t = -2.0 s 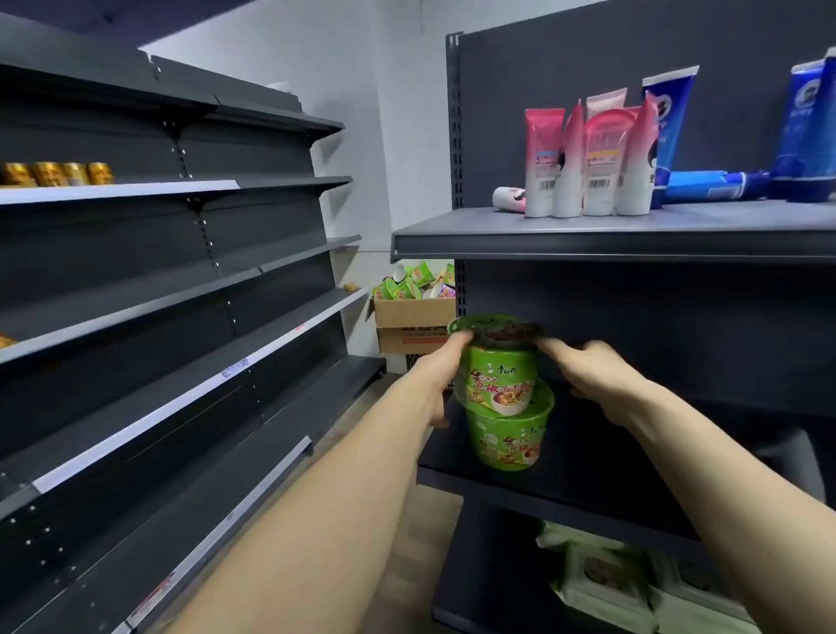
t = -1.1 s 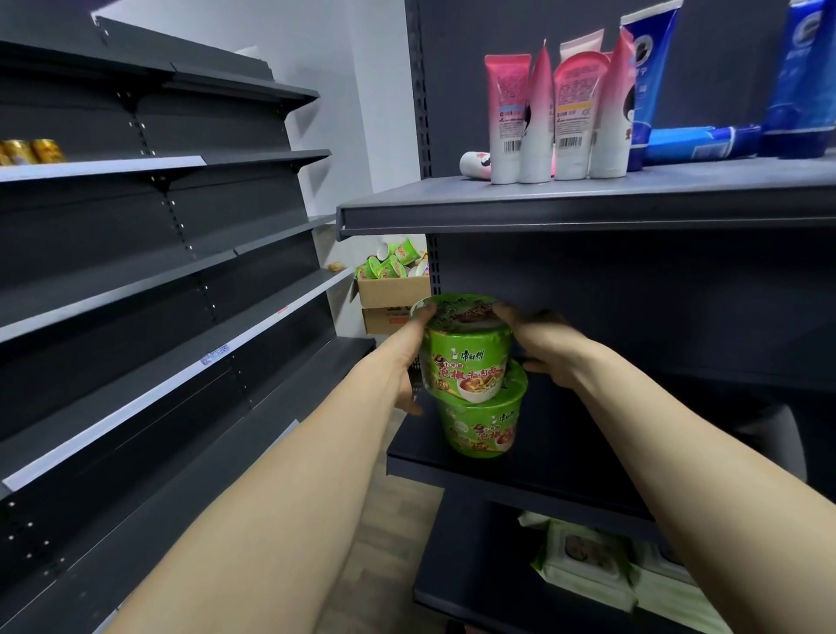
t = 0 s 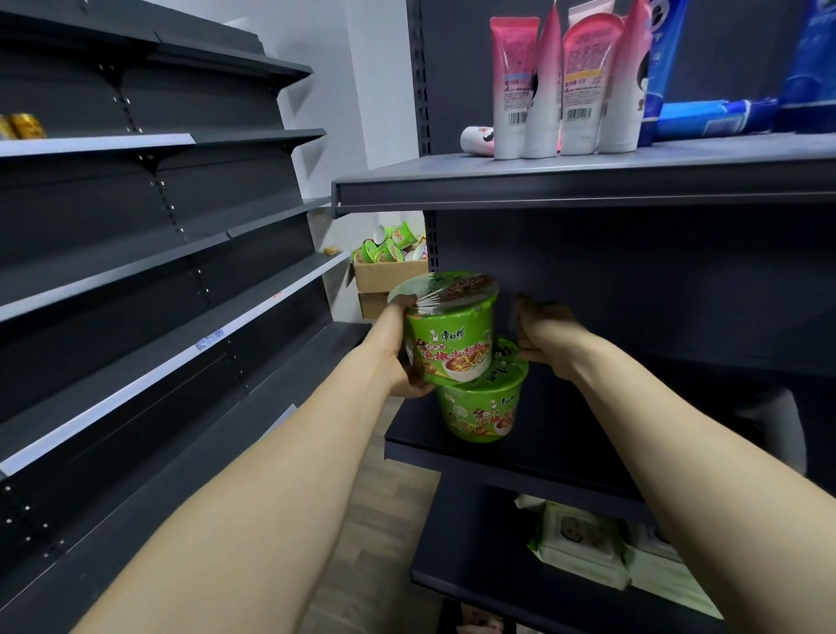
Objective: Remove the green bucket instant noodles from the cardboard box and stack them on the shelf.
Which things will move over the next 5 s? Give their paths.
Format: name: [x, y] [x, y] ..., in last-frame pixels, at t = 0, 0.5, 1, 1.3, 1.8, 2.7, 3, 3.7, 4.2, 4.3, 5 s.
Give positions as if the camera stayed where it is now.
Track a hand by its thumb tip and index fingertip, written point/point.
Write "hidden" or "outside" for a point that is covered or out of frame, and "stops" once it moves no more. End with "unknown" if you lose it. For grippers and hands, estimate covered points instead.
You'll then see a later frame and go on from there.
green instant noodle bucket: [448, 329] [401, 333] [391, 334] [390, 333] [359, 350] [230, 365] [153, 353] [1, 326] [10, 281] [20, 273] [26, 249]
green instant noodle bucket: [481, 399] [481, 399] [477, 389] [474, 389] [467, 395] [345, 384] [263, 365] [117, 333] [115, 288] [119, 279] [110, 256]
left hand: [431, 301]/[438, 333] [382, 306]/[389, 336] [372, 308]/[378, 339] [372, 307]/[379, 339] [343, 324]/[345, 356] [209, 340]/[217, 365] [129, 328]/[135, 354] outside outside outside/[1, 274] [0, 234]/[9, 252]
right hand: [517, 289]/[512, 310] [509, 330]/[517, 329] [501, 371]/[509, 364] [506, 377]/[510, 367] [500, 362]/[499, 351] [381, 343]/[381, 334] [307, 328]/[308, 324] [168, 300]/[164, 300] [151, 263]/[149, 262] [153, 256]/[151, 255] [133, 239]/[132, 237]

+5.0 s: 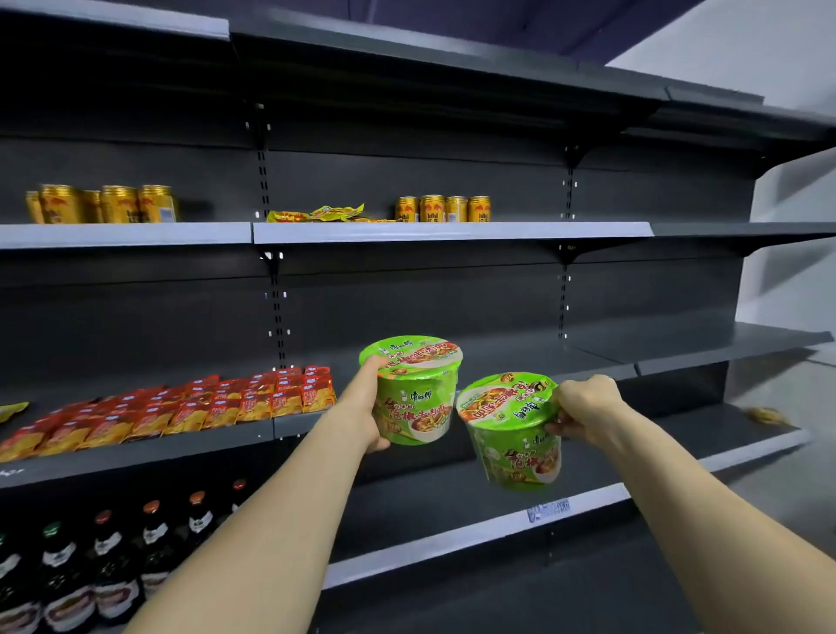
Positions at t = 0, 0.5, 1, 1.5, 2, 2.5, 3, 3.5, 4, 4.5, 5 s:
green instant noodle bucket: [414, 391] [406, 344] [396, 338] [398, 339] [392, 341] [393, 348] stops
green instant noodle bucket: [513, 430] [485, 366] [460, 344] [448, 338] [438, 341] stops
left hand: [398, 358]/[395, 389] [395, 323]/[397, 344] [386, 320]/[391, 339] [387, 325]/[396, 338] [383, 329]/[391, 340] [384, 326]/[382, 343] [430, 328]/[417, 326] [452, 351]/[414, 350] [438, 358]/[425, 353] [432, 355]/[414, 364] [389, 368]/[364, 362]
right hand: [556, 402]/[557, 400] [518, 350]/[518, 348] [484, 332]/[485, 329] [465, 328]/[466, 326] [455, 333]/[456, 330] [455, 334]/[456, 332] [446, 327]/[454, 329] [458, 338]/[455, 335] [444, 343]/[448, 335] [445, 350]/[456, 348] [399, 357]/[403, 354]

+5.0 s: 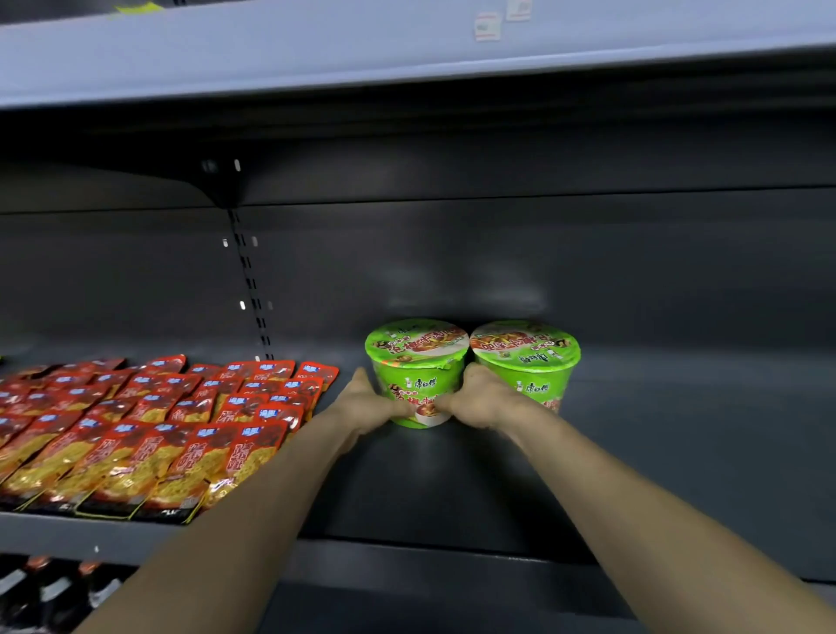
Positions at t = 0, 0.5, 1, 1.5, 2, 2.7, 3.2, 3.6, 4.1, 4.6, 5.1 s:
green instant noodle bucket: [417, 373] [395, 371] [393, 372] [393, 372] [393, 372] [393, 372] [393, 372] [393, 372] hidden hidden hidden
green instant noodle bucket: [526, 366] [526, 366] [526, 366] [523, 376] [500, 376] [499, 377] [498, 379] [498, 379] hidden hidden hidden
left hand: [417, 412]/[381, 381] [405, 410]/[372, 370] [482, 450]/[448, 411] [525, 430]/[488, 380] [510, 413]/[471, 385] [483, 418]/[462, 418] [589, 442]/[570, 427] outside unknown
right hand: [433, 402]/[452, 388] [425, 395]/[424, 385] [549, 437]/[534, 440] [565, 404]/[553, 378] [506, 409]/[521, 372] [517, 412]/[531, 408] [626, 452]/[642, 463] outside unknown

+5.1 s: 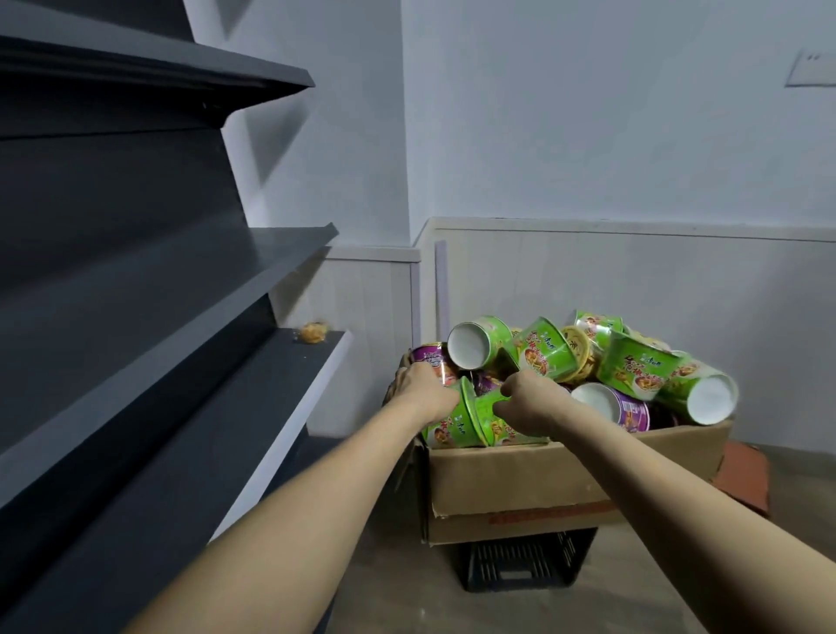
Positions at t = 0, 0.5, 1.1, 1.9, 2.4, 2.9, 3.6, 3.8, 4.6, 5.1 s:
green instant noodle bucket: [546, 350] [546, 350] [544, 348] [542, 353] [547, 350] [506, 322] [348, 331] [250, 365] hidden hidden
left hand: [465, 389]/[439, 385] [531, 358]/[502, 342] [568, 339]/[525, 341] [555, 368]/[513, 326] [558, 351]/[516, 319] [522, 331]/[470, 308] [360, 362]/[294, 317] [270, 409]/[174, 354] unknown
right hand: [499, 399]/[502, 392] [564, 367]/[564, 370] [576, 362]/[572, 352] [569, 375]/[568, 372] [582, 360]/[572, 360] [529, 317]/[525, 308] [378, 310]/[359, 305] [290, 339]/[266, 335] unknown

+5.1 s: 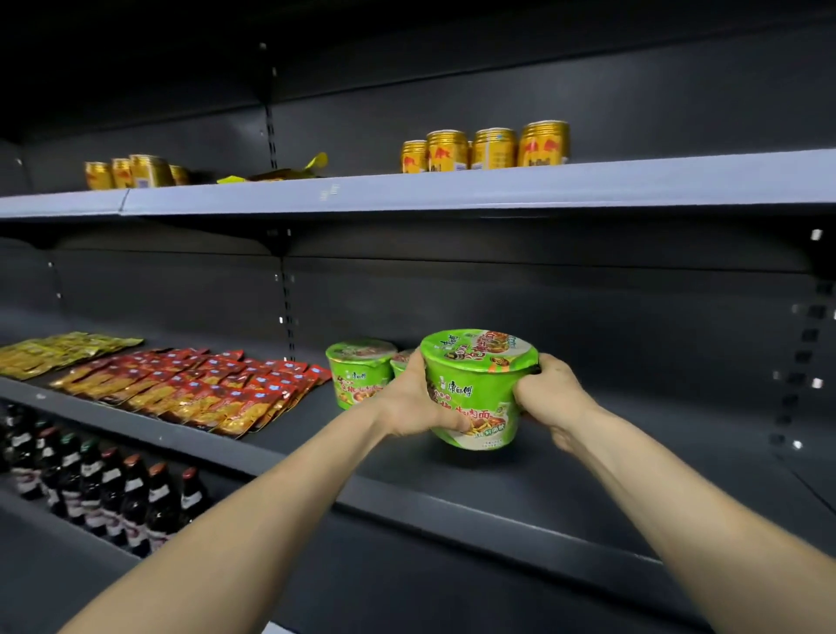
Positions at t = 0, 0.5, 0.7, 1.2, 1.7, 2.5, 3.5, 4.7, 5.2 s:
green instant noodle bucket: [477, 390] [406, 335] [377, 324] [340, 316] [339, 318] [343, 319] [338, 319] [339, 329] hidden
left hand: [470, 427]/[444, 356] [400, 368]/[382, 318] [375, 353]/[361, 319] [344, 344]/[344, 323] [354, 348]/[352, 326] [351, 378]/[350, 343] [350, 359]/[356, 348] [430, 456]/[422, 433] outside
right hand: [519, 388]/[504, 362] [443, 338]/[434, 330] [415, 330]/[409, 322] [379, 315]/[373, 310] [383, 331]/[371, 325] [366, 349]/[376, 329] [363, 353]/[369, 337] [455, 458]/[468, 452] outside

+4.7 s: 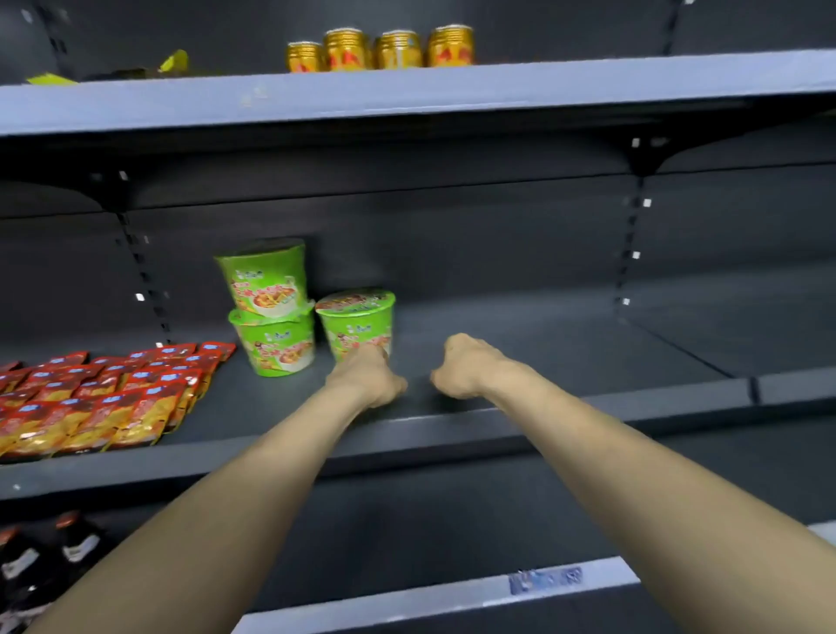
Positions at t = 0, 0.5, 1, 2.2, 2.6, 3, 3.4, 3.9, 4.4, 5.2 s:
left hand: [406, 381]/[386, 365] [756, 467]/[731, 441] outside outside outside outside unknown
right hand: [439, 371]/[444, 364] outside outside outside outside outside unknown

